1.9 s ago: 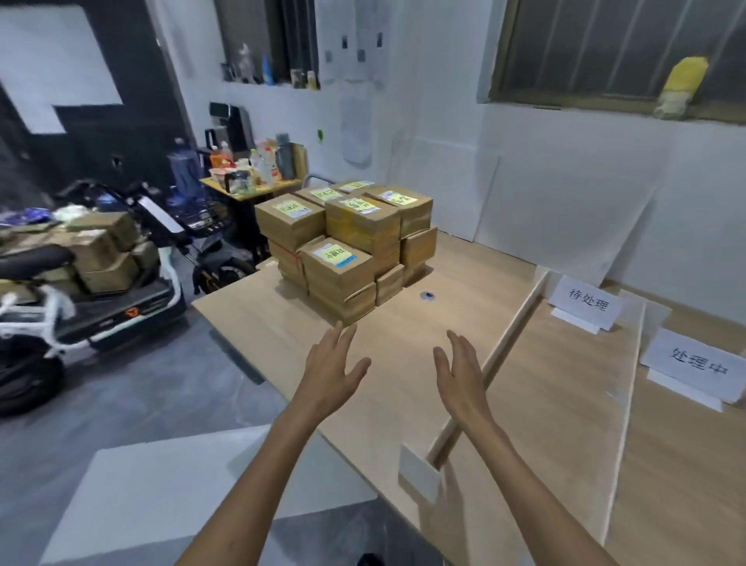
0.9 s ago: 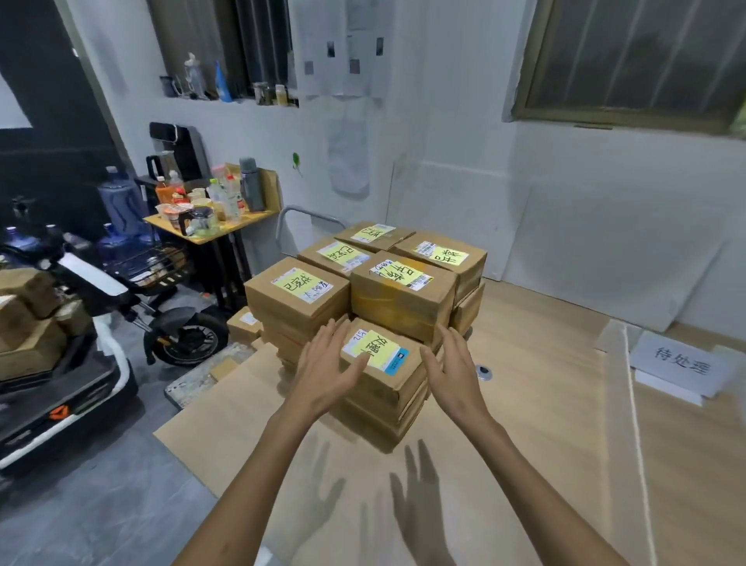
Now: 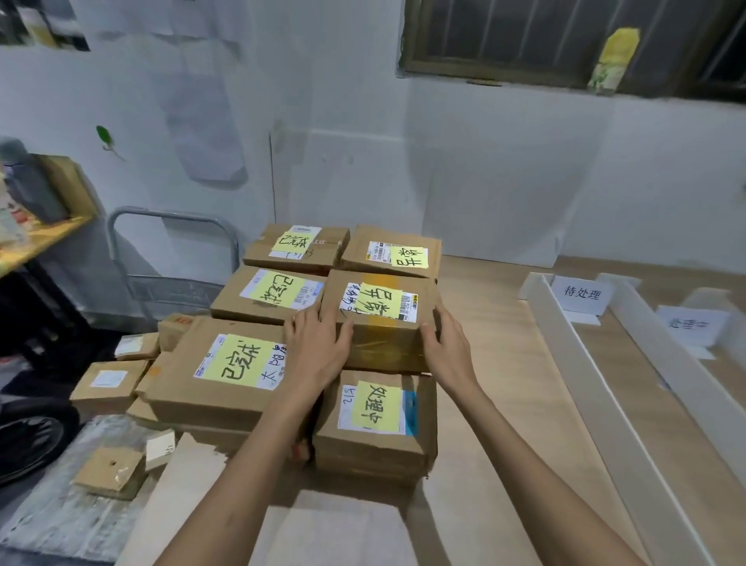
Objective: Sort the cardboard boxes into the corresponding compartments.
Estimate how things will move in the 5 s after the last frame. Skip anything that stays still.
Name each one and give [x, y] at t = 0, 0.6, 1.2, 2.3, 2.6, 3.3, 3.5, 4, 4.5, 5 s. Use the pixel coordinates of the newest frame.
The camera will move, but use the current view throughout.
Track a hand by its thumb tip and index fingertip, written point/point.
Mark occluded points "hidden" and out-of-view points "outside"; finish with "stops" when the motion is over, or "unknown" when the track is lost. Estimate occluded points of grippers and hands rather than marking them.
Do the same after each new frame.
cardboard box with yellow tape and 异常 note: [379, 319] [435, 340] outside outside outside outside outside outside outside outside
left hand: [345, 318]/[336, 298] [410, 333]/[401, 321] outside outside outside outside outside outside outside outside
right hand: [424, 316]/[429, 298] [498, 349]/[501, 333] outside outside outside outside outside outside outside outside

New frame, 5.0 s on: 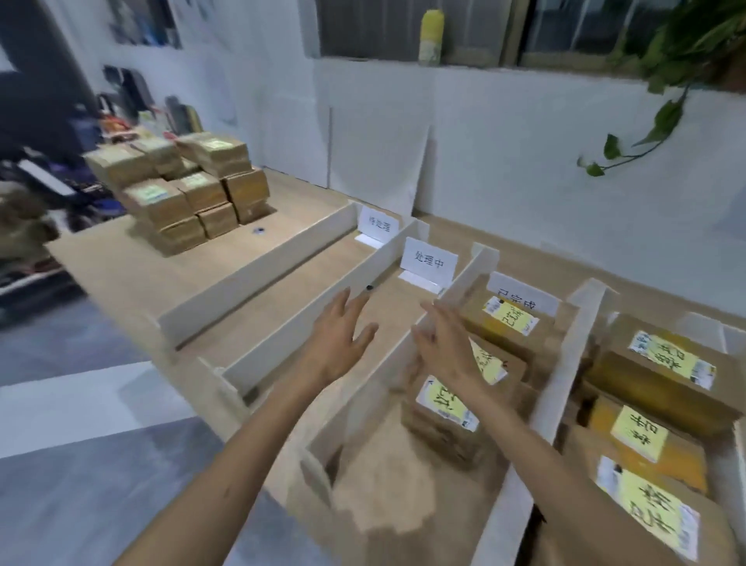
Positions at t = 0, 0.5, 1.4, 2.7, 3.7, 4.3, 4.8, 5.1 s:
wide flat cardboard box with 已完成 note: [117, 165] [117, 165] [117, 165] [117, 165] [104, 157] [63, 158] [48, 225] [85, 260]
left hand: [374, 322]/[364, 293] [69, 318]/[61, 288] [4, 232]/outside [56, 147]/[62, 142] [93, 147]/[105, 141] [62, 151]/[77, 142] [54, 207]/[70, 196] [94, 239]/[116, 230]
right hand: [413, 324]/[418, 305] [143, 310]/[166, 282] [45, 220]/[62, 206] [82, 148]/[100, 142] [100, 153]/[114, 149] [60, 161]/[73, 153] [27, 234]/[41, 230] [54, 272]/[63, 273]

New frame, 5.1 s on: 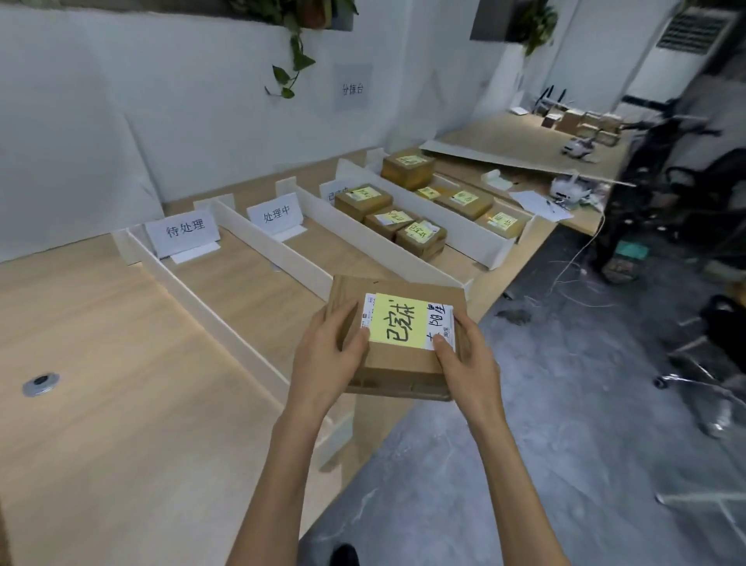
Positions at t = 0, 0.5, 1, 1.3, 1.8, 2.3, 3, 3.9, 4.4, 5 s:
wide flat cardboard box with 已完成 note: [396, 334] [440, 256] [483, 241] [480, 236] [466, 254] [457, 257] stops
left hand: [363, 324]/[357, 293] [421, 244]/[410, 222] [478, 235]/[459, 221] [476, 229]/[456, 218] [466, 250]/[446, 236] [460, 249]/[436, 243] [459, 249]/[437, 251] [388, 495]/[344, 550] outside unknown
right hand: [440, 333]/[454, 306] [473, 250]/[483, 238] [513, 227]/[513, 215] [508, 221]/[506, 211] [486, 238]/[477, 227] [475, 244]/[464, 234] [456, 234]/[436, 225] [359, 420]/[312, 400] outside outside

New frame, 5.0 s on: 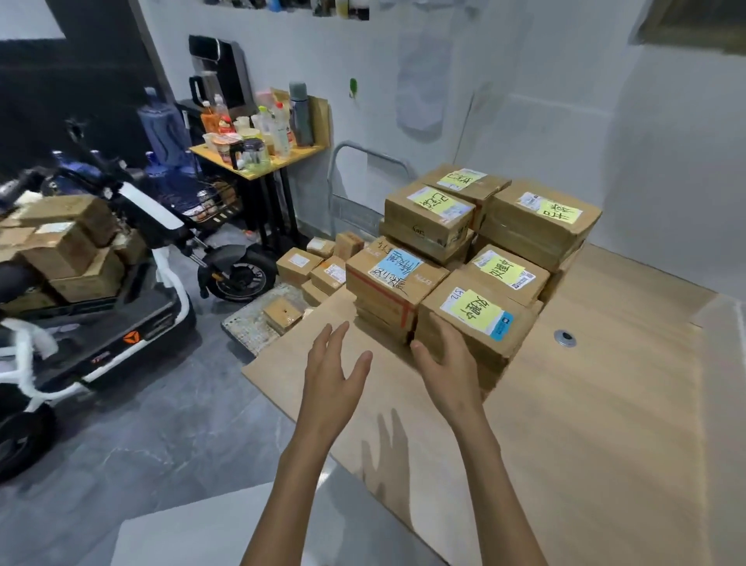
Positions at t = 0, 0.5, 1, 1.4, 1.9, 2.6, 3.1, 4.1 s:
small cardboard box with 已完成 note and barcode label: [429, 215] [429, 215] [429, 215] [429, 217] [468, 236] outside hidden hidden
left hand: [367, 350]/[348, 317] [369, 264]/[362, 241] [397, 201]/[395, 188] [403, 200]/[407, 188] [432, 220]/[443, 199] outside outside unknown
right hand: [416, 337]/[428, 307] [424, 264]/[442, 250] [443, 219]/[461, 213] [439, 213]/[459, 209] [469, 245]/[498, 236] outside unknown

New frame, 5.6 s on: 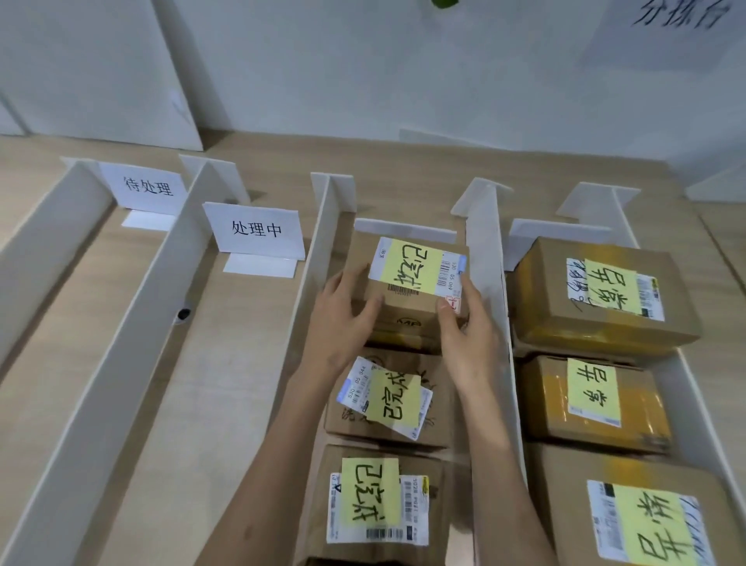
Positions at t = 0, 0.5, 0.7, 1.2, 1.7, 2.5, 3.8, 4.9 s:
left hand: [379, 291]/[370, 258] [235, 382]/[223, 334] outside unknown
right hand: [446, 300]/[464, 270] [324, 373]/[352, 326] outside/[53, 411] unknown

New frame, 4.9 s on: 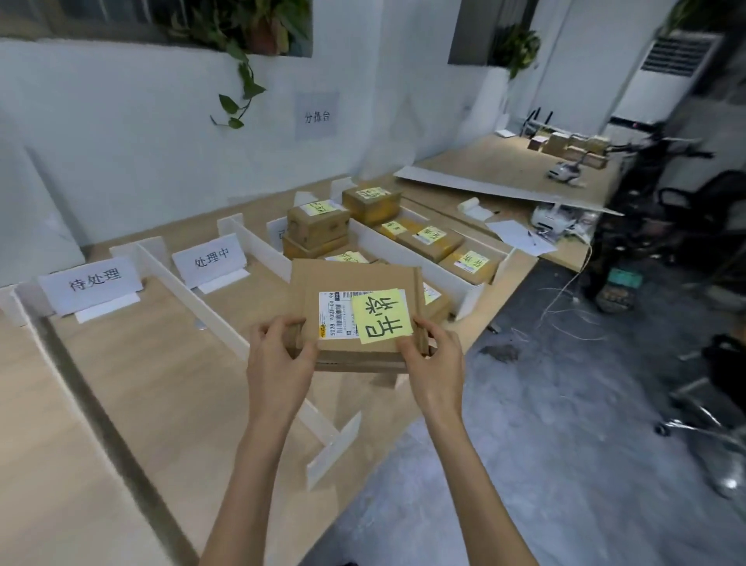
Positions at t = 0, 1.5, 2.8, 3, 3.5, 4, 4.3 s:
plain cardboard box with 异常 note: [357, 315] [459, 204] [422, 180] [430, 173] [446, 182] hidden hidden
left hand: [312, 337]/[306, 318] [440, 225]/[437, 218] [406, 208]/[396, 206] [413, 213]/[399, 209] [416, 257]/[399, 257] [431, 423]/[407, 448] outside
right hand: [406, 334]/[415, 313] [475, 214]/[472, 209] [426, 199]/[422, 194] [429, 195]/[424, 187] [412, 237]/[399, 232] [395, 369]/[370, 363] [259, 509]/[213, 505]

